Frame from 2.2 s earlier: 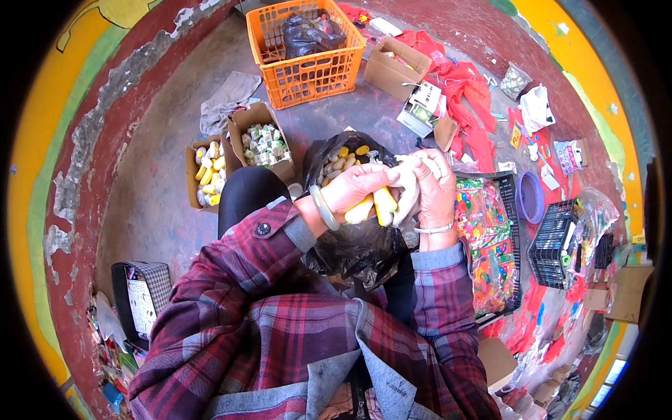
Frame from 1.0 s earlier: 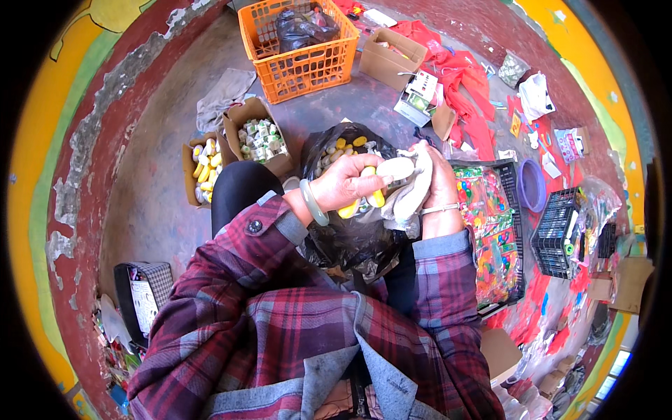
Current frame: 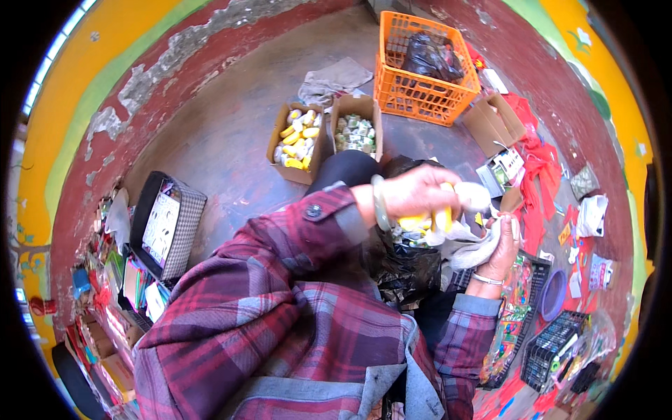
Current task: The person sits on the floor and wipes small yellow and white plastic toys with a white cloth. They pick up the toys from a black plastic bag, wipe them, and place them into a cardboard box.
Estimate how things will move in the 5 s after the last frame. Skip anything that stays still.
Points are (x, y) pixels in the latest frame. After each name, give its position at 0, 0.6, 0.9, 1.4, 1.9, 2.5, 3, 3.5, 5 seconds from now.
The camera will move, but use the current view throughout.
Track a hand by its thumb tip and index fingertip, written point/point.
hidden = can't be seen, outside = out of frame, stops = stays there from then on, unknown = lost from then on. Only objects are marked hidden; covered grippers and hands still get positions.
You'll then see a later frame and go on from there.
white cloth with blue stripes: (472, 244) (463, 247) (458, 248) (464, 239) (448, 240) (463, 222) (457, 236) (459, 245) (457, 238)
yellow and white plastic toy: (470, 195) (282, 150) hidden hidden hidden hidden hidden hidden hidden
yellow and white plastic toy: (443, 213) (343, 145) (311, 127) (460, 198) (448, 221) (457, 212) (452, 228) (393, 128) hidden
yellow and white plastic toy: hidden hidden (313, 145) hidden hidden (437, 237) (433, 244) (383, 173) (448, 197)
yellow and white plastic toy: (415, 222) (320, 167) (290, 151) (420, 230) (414, 250) (418, 228) (414, 232) (351, 170) (420, 212)
left hand: (460, 195)/(461, 200) (278, 138)/(282, 144) (301, 120)/(315, 123) (458, 208)/(460, 196) (448, 233)/(457, 215) (452, 205)/(460, 214) (453, 224)/(457, 229) (377, 134)/(390, 135) (450, 175)/(449, 175)
right hand: (510, 215)/(501, 215) (503, 213)/(494, 214) (497, 211)/(488, 212) (500, 211)/(490, 201) (466, 207)/(468, 206) (456, 213)/(478, 197) (477, 210)/(472, 211) (492, 212)/(486, 210) (491, 210)/(482, 202)

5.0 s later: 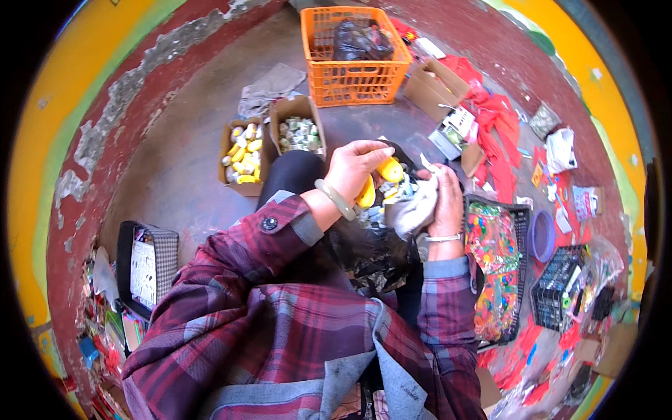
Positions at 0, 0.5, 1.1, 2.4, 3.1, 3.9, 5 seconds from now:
white cloth with blue stripes: (414, 207) (412, 220) (407, 210) (407, 221) (410, 214) stops
yellow and white plastic toy: (390, 169) (412, 183) (403, 178) (235, 160) hidden hidden hidden
yellow and white plastic toy: (365, 191) (373, 214) (375, 216) hidden (357, 122) (400, 193) (402, 194)
left hand: (385, 147)/(386, 147) (408, 193)/(420, 170) (400, 188)/(403, 173) (228, 150)/(232, 150) (340, 118)/(358, 122) (396, 188)/(407, 190) (402, 187)/(410, 198)
right hand: (441, 169)/(430, 165) (423, 175)/(419, 173) (424, 170)/(420, 172) (423, 178)/(417, 183) (436, 172)/(427, 172) (419, 174)/(417, 176) (425, 179)/(420, 180)

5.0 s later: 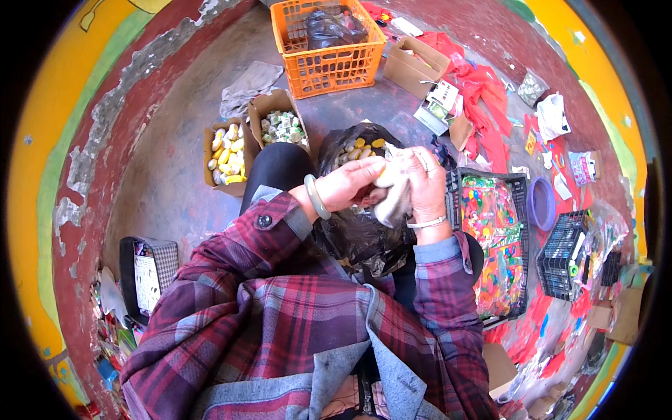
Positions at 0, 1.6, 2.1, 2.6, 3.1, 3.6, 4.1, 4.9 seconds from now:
white cloth with blue stripes: (395, 189) (441, 190) (492, 188) (506, 194) (499, 188) (493, 188) (492, 183) (432, 219)
left hand: (383, 166)/(393, 177) (273, 56)/(279, 64) (377, 181)/(374, 182) (380, 196)/(379, 181) (382, 203)/(384, 196) (356, 203)/(356, 200) (379, 183)/(376, 182) (416, 115)/(416, 120)
right hand: (406, 155)/(402, 157) (447, 170)/(455, 151) (485, 172)/(505, 156) (483, 173)/(518, 152) (471, 187)/(505, 151) (460, 182)/(497, 150) (479, 163)/(499, 150) (435, 174)/(427, 169)

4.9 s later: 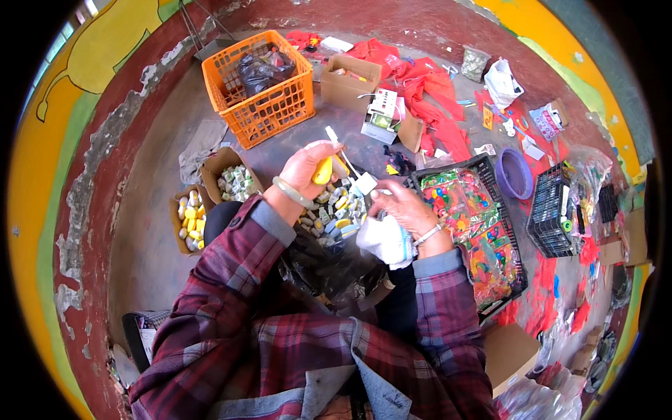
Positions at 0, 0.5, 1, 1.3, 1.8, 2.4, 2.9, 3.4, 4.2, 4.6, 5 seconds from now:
white cloth with blue stripes: (385, 239) (390, 186) (402, 162) (400, 161) (393, 147) (403, 188) (372, 164) (330, 203) (330, 229) (344, 180) (305, 195)
yellow and white plastic toy: (338, 167) (324, 167) (311, 175) (315, 168) (310, 153) (317, 164) (333, 174) (317, 204) (312, 171) (309, 170) (300, 207)
yellow and white plastic toy: (322, 170) (306, 173) (292, 185) (296, 177) (293, 160) (293, 184) (318, 202) (311, 202) (300, 201) (295, 202) (282, 243)
small white plastic piece with stick: (363, 183) (391, 153) (408, 137) (406, 137) (400, 122) hidden hidden hidden hidden hidden hidden
left hand: (338, 144)/(341, 149) (312, 149)/(321, 152) (302, 163)/(312, 162) (307, 158)/(317, 157) (302, 146)/(311, 145) (304, 156)/(316, 154) (325, 174)/(332, 162) (333, 210)/(331, 193) (303, 173)/(307, 158) (296, 174)/(306, 169) (282, 213)/(291, 203)
right hand: (374, 196)/(369, 191) (394, 160)/(391, 163) (409, 142)/(408, 146) (408, 141)/(407, 146) (402, 118)/(403, 115) (401, 170)/(400, 170) (398, 148)/(389, 138) (335, 182)/(331, 180) (312, 191)/(307, 196) (356, 151)/(342, 153) (318, 173)/(310, 171)

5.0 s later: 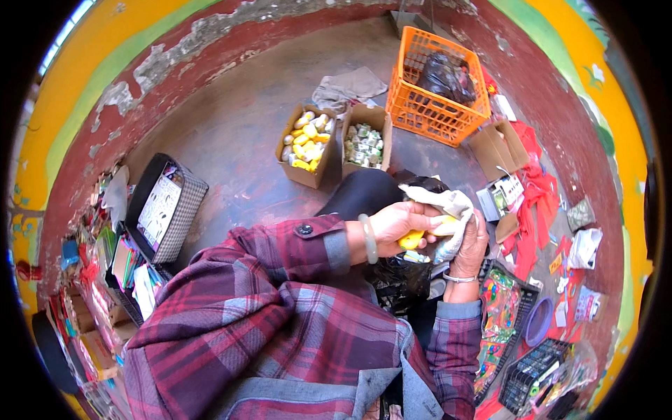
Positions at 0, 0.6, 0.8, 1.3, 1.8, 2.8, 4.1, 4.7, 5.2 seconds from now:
white cloth with blue stripes: (449, 218) (452, 229) (451, 230) (463, 219) (453, 212) (447, 227) (492, 250) (506, 270) (506, 285)
yellow and white plastic toy: (444, 225) (300, 136) hidden hidden hidden hidden hidden hidden hidden
yellow and white plastic toy: (412, 238) (305, 154) (325, 149) (449, 199) (455, 221) (438, 213) hidden hidden hidden
left hand: (436, 220)/(445, 218) (300, 140)/(301, 141) (318, 136)/(323, 134) (453, 216)/(452, 185) (447, 217)/(457, 216) (437, 234)/(449, 223) (344, 92)/(344, 98) (413, 234)/(410, 229) (404, 260)/(414, 254)
right hand: (477, 215)/(465, 205) (481, 215)/(471, 209) (478, 216)/(467, 211) (491, 216)/(475, 203) (454, 226)/(462, 208) (449, 218)/(456, 212) (527, 243)/(516, 229) (538, 267)/(531, 251) (536, 288)/(527, 271)

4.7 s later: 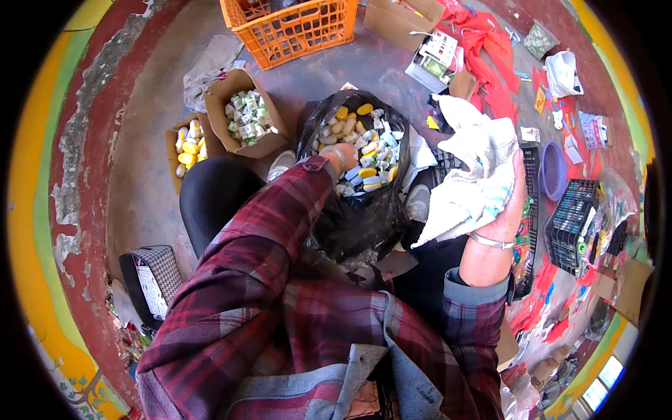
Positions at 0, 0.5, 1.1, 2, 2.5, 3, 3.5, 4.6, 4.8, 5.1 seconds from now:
white cloth with blue stripes: (472, 173) (484, 189) (486, 199) (478, 179) (430, 150) (377, 125) (387, 141) (386, 169) (381, 169) (373, 168)
handful of yellow and white plastic toys: hidden hidden hidden (395, 122) (349, 136) (332, 142) (373, 154) (149, 187) (188, 179) (186, 139)
left hand: (356, 160)/(350, 155) (367, 188)/(374, 175) (375, 187)/(376, 181) (378, 106)/(411, 110) (331, 108)/(368, 110) (323, 125)/(346, 117) (371, 169)/(379, 138) (149, 187)/(154, 184) (180, 176)/(185, 177) (182, 139)/(190, 140)
right hand: (519, 152)/(497, 129) (529, 178)/(506, 155) (526, 197)/(513, 173) (521, 159)/(503, 140) (472, 133)/(456, 108) (374, 141)/(390, 108) (405, 106)/(397, 98) (403, 119)/(393, 113) (393, 123)/(383, 117) (381, 125)/(376, 117)

